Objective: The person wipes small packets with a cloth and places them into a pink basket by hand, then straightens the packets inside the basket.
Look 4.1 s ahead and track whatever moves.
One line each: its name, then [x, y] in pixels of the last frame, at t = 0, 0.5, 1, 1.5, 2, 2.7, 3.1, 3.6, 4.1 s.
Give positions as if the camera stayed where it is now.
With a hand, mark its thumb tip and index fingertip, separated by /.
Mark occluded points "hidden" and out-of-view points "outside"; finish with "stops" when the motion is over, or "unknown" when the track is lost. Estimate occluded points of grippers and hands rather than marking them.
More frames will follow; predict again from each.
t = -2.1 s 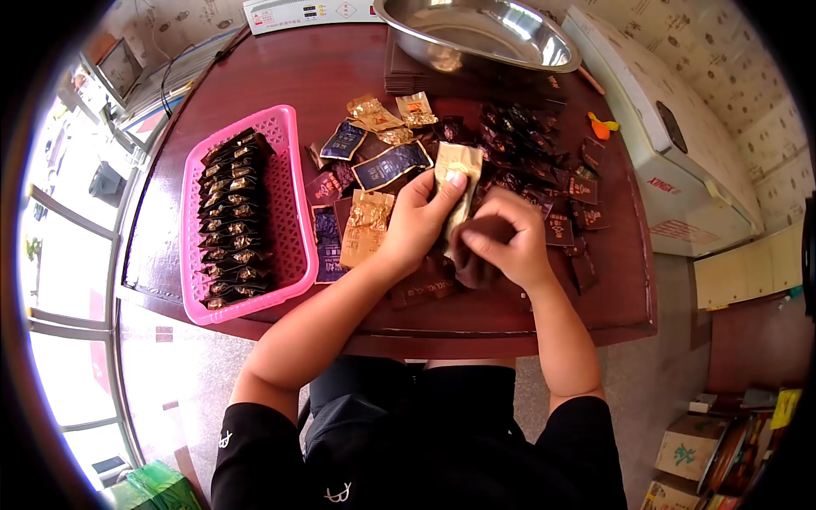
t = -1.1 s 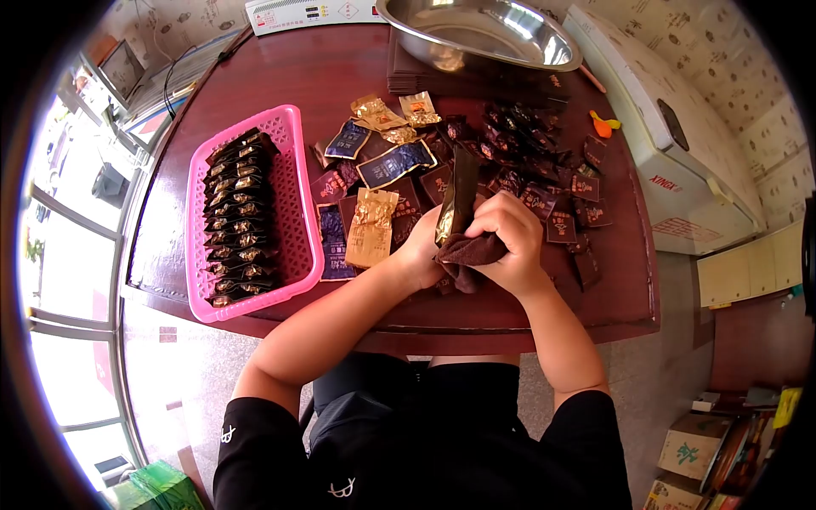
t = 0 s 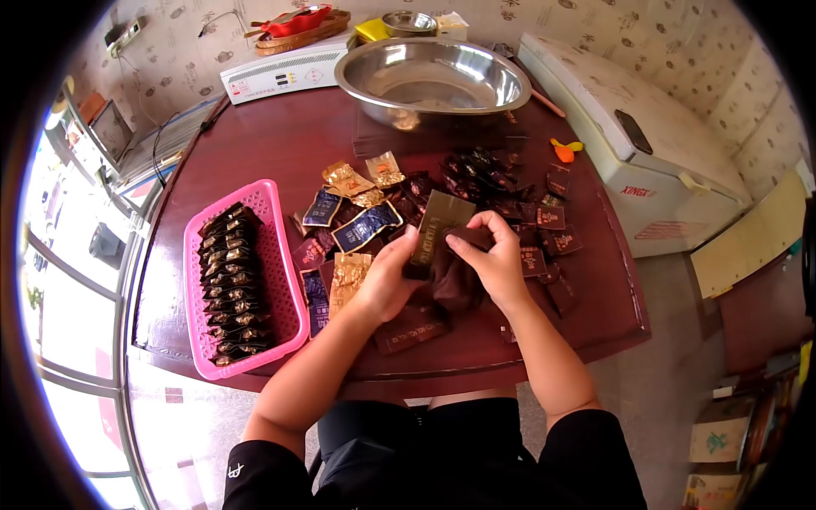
dark brown wiping cloth: [459, 268] [440, 255] [445, 258] [448, 260] [460, 234] [440, 273] [437, 278] [464, 234] [466, 250]
olive-gold foil packet: [439, 229] [432, 220] [435, 230] [432, 232] [426, 227] [404, 231] [414, 234] [432, 259] [437, 259]
left hand: [410, 229]/[440, 228] [414, 237]/[431, 221] [419, 240]/[433, 228] [424, 240]/[440, 229] [416, 232]/[430, 228] [395, 219]/[411, 219] [407, 226]/[424, 227] [431, 236]/[442, 243] [418, 243]/[434, 238]
right hand: [449, 240]/[469, 231] [422, 270]/[429, 228] [442, 247]/[448, 230] [454, 240]/[446, 217] [466, 233]/[465, 208] [435, 277]/[417, 259] [437, 283]/[419, 274] [467, 244]/[455, 228] [465, 250]/[451, 233]

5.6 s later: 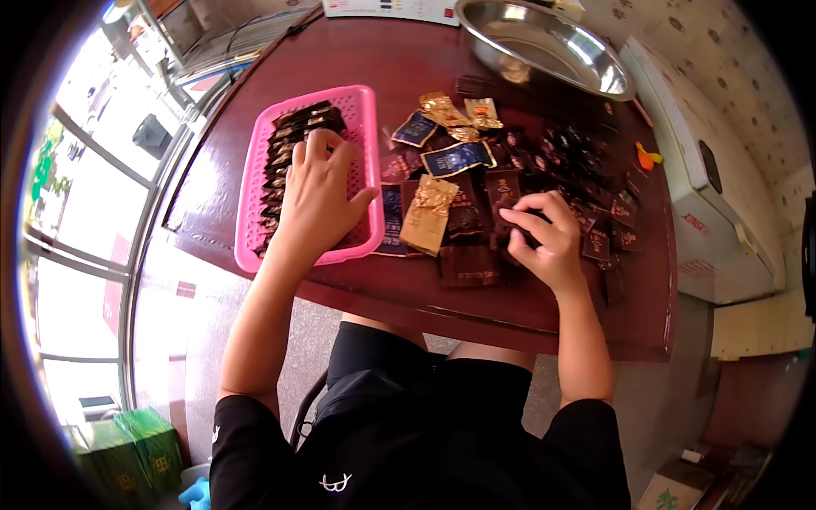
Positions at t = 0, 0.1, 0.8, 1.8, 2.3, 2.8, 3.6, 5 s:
dark brown wiping cloth: [516, 238] [524, 233] hidden [560, 226] [543, 234] [536, 226] [543, 214] [527, 223]
olive-gold foil packet: hidden hidden [585, 145] [500, 198] [530, 177] [535, 186] [528, 192] [517, 176]
left hand: [372, 192]/[361, 155] [423, 166]/[419, 132] [573, 154]/[578, 137] [484, 230]/[497, 223] [513, 166]/[529, 163] [516, 175]/[547, 185] [511, 169]/[539, 179] [495, 155]/[535, 164]
right hand: [520, 227]/[509, 211] [521, 223]/[513, 208] [574, 214]/[579, 209] [568, 205]/[566, 197] [546, 220]/[540, 203] [532, 208]/[536, 195] [540, 208]/[539, 192] [518, 234]/[508, 215]

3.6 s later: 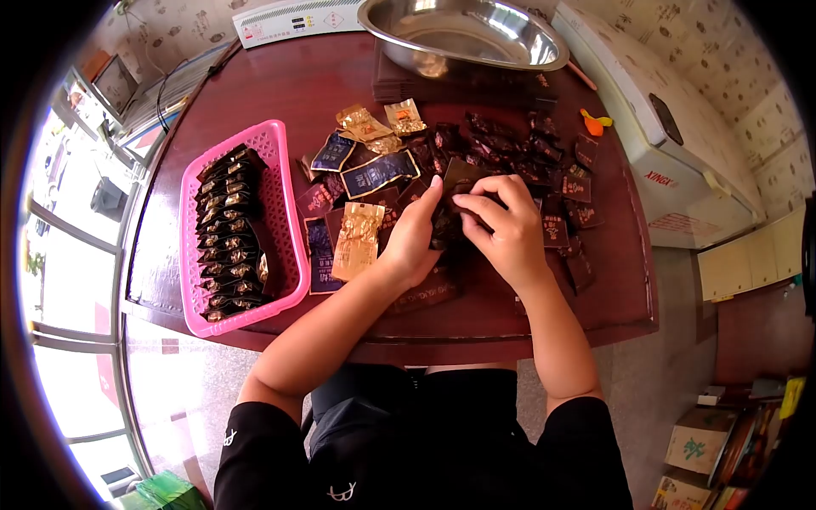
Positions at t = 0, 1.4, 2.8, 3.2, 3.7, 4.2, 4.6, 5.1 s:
dark brown wiping cloth: [474, 219] [457, 234] [505, 206] [468, 230] [466, 235] [466, 220] [486, 204] [468, 211]
olive-gold foil packet: [455, 198] [440, 183] [451, 205] [444, 206] [440, 198] [440, 169] [462, 172] [479, 177]
left hand: [431, 177]/[465, 180] [410, 165]/[458, 163] [429, 174]/[457, 178] [428, 174]/[452, 180] [427, 171]/[446, 186] [405, 166]/[461, 158] [447, 191]/[475, 168] [448, 192]/[471, 174]
right hand: [471, 213]/[463, 198] [451, 247]/[432, 231] [488, 204]/[488, 184] [453, 231]/[449, 216] [450, 236]/[456, 216] [455, 226]/[444, 213] [471, 209]/[472, 190] [465, 206]/[466, 190]

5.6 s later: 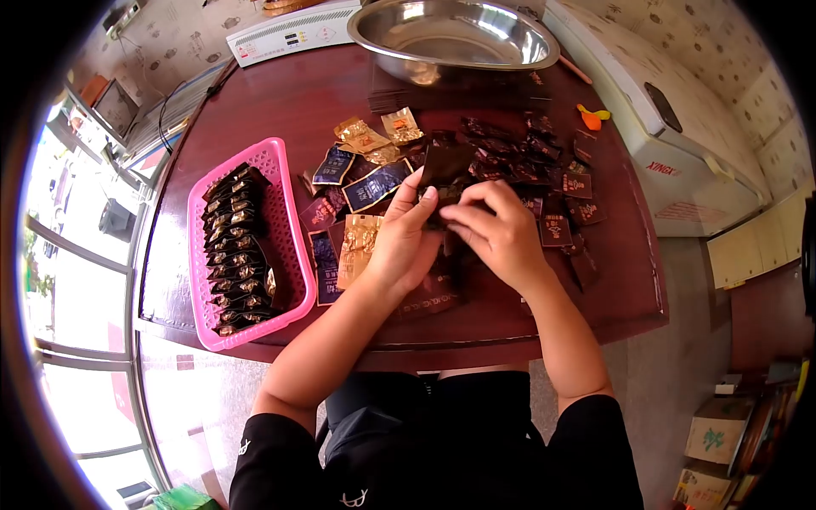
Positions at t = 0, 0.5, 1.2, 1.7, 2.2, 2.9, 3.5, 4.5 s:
dark brown wiping cloth: [463, 223] [475, 221] [485, 217] [481, 216] [471, 222] [492, 217] [496, 219] [465, 245]
olive-gold foil packet: [445, 178] [440, 179] [458, 184] [473, 182] [471, 183] [456, 211] [464, 220] [274, 237]
left hand: [433, 192]/[440, 169] [430, 187]/[442, 163] [447, 196]/[460, 173] [461, 219]/[463, 175] [460, 221]/[466, 179] [442, 193]/[456, 190] [453, 199]/[466, 200] [260, 213]/[260, 198]
right hand: [457, 221]/[453, 206] [464, 221]/[459, 215] [470, 208]/[470, 194] [473, 204]/[475, 190] [465, 207]/[470, 194] [476, 199]/[487, 190] [485, 195]/[495, 186] [455, 216]/[462, 204]

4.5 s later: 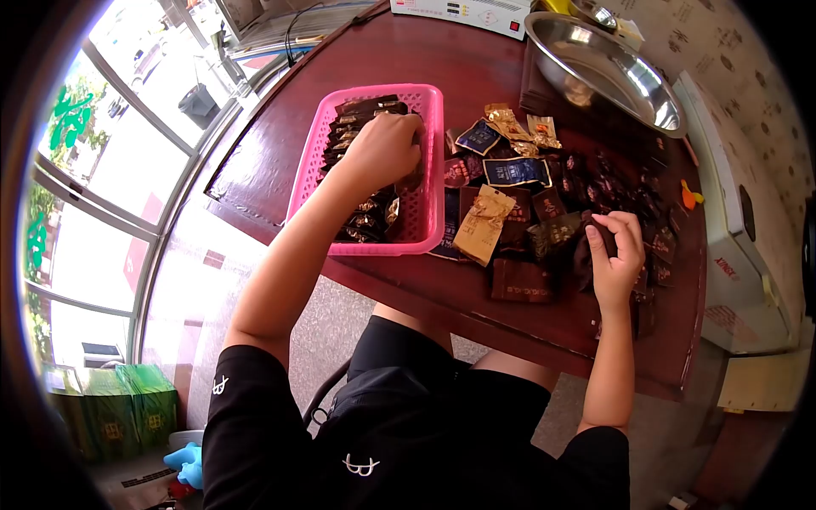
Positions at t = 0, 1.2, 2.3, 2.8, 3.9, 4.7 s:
dark brown wiping cloth: [588, 252] hidden [591, 255] [511, 276] [518, 219] [587, 202]
olive-gold foil packet: [414, 172] [413, 167] [433, 150] [477, 186] [401, 220] [419, 204]
olive-gold foil packet: [556, 233] [556, 233] [556, 233] hidden hidden [595, 187]
left hand: [413, 145]/[415, 132] [405, 156]/[418, 148] [412, 155]/[419, 147] [450, 210]/[456, 201] [411, 182]/[419, 164] [587, 241]/[595, 208]

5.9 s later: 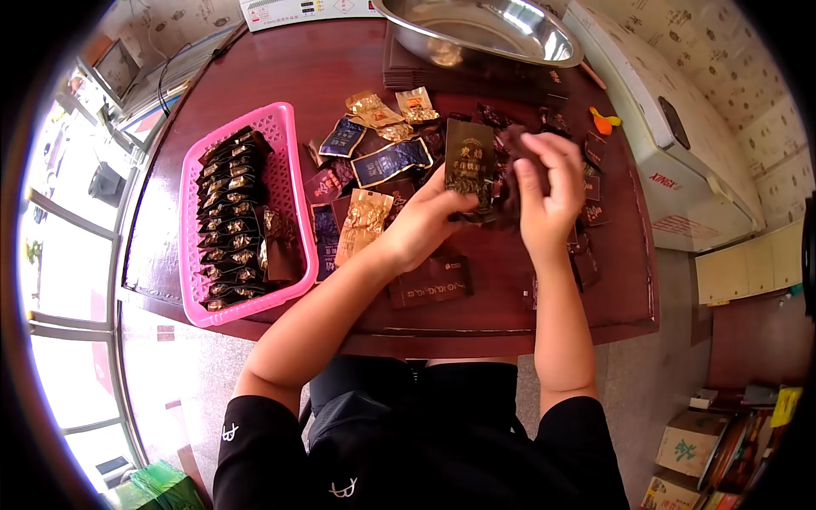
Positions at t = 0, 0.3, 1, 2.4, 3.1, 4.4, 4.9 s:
dark brown wiping cloth: [516, 172] [453, 203] [518, 158] [496, 180] [465, 172] [495, 171] [476, 203]
olive-gold foil packet: [469, 166] [437, 148] [431, 147] [476, 199] [434, 163] [437, 171] [446, 190]
left hand: [469, 194]/[481, 160] [411, 152]/[459, 152] [401, 144]/[447, 136] [462, 188]/[490, 195] [404, 150]/[455, 141] [420, 151]/[461, 145] [420, 163]/[443, 136]
right hand: [511, 159]/[519, 139] [438, 218]/[436, 198] [498, 168]/[504, 154] [497, 158]/[505, 150] [461, 193]/[467, 173] [482, 175]/[490, 158] [464, 200]/[461, 182]

